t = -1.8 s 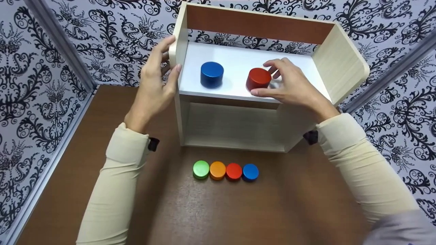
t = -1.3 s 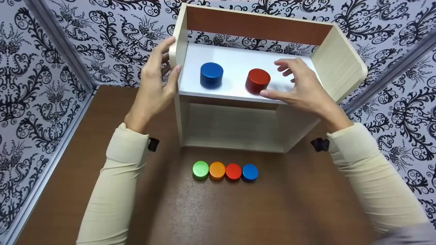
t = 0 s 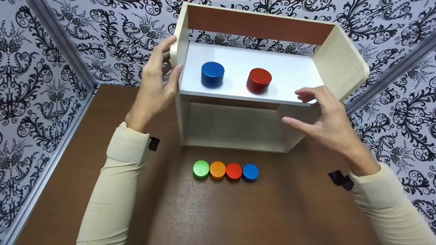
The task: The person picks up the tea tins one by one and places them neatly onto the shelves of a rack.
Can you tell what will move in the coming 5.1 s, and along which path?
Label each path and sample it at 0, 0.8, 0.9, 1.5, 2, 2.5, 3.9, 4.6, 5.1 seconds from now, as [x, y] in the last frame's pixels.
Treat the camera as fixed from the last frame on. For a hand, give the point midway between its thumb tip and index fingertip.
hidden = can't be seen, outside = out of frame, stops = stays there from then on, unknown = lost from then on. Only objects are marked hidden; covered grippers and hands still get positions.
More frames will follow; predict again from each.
right hand: [292, 109] [282, 139] [280, 142] [268, 159] [262, 169] [258, 174] [252, 176] [250, 174] [246, 175]

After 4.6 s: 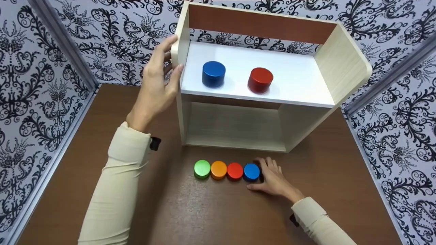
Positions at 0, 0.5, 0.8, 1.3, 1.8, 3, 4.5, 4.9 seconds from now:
blue cylindrical tea tin: [251, 172] [251, 172] [252, 172] [252, 173] [255, 171] [273, 154] [308, 105] [311, 91]
right hand: [251, 174] [247, 175] [247, 175] [248, 176] [251, 175] [268, 158] [300, 110] [303, 96]

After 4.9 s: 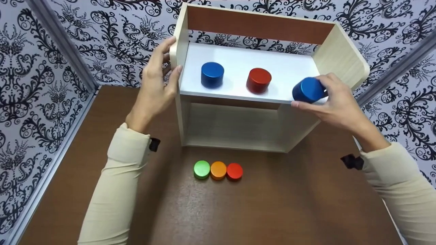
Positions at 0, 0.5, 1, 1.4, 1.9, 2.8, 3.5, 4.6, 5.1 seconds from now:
blue cylindrical tea tin: [309, 91] [302, 83] [300, 83] stops
right hand: [301, 96] [296, 88] [294, 88] [294, 87] [293, 91] [292, 92] [293, 89] [310, 82] [316, 91]

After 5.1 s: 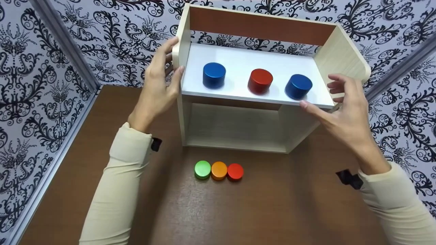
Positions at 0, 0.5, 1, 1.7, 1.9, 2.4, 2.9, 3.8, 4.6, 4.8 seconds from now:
right hand: [317, 92] [309, 110] [297, 127] [286, 145] [281, 149] [274, 158] [264, 169] [257, 173] [250, 178] [250, 178]

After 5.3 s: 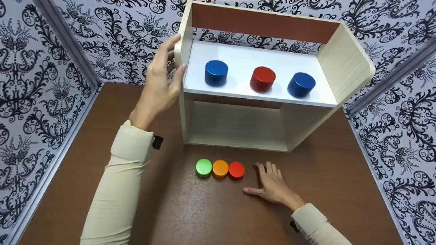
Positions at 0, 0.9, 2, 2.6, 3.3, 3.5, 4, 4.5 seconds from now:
red cylindrical tea tin: [236, 170] [236, 170] [236, 170] [237, 170] [241, 161] [240, 156] [231, 142] [223, 135]
right hand: [250, 178] [246, 178] [236, 174] [234, 174] [238, 165] [237, 158] [229, 145] [220, 139]

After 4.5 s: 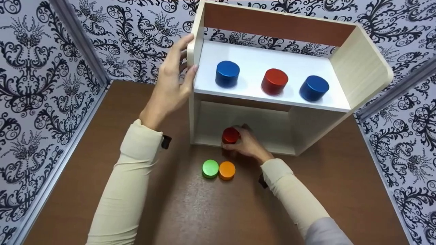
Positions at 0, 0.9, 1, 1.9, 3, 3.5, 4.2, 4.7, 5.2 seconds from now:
right hand: [227, 141] [222, 140] [222, 140] [221, 138] [221, 137] [221, 138] [226, 138] [234, 140] [242, 147]

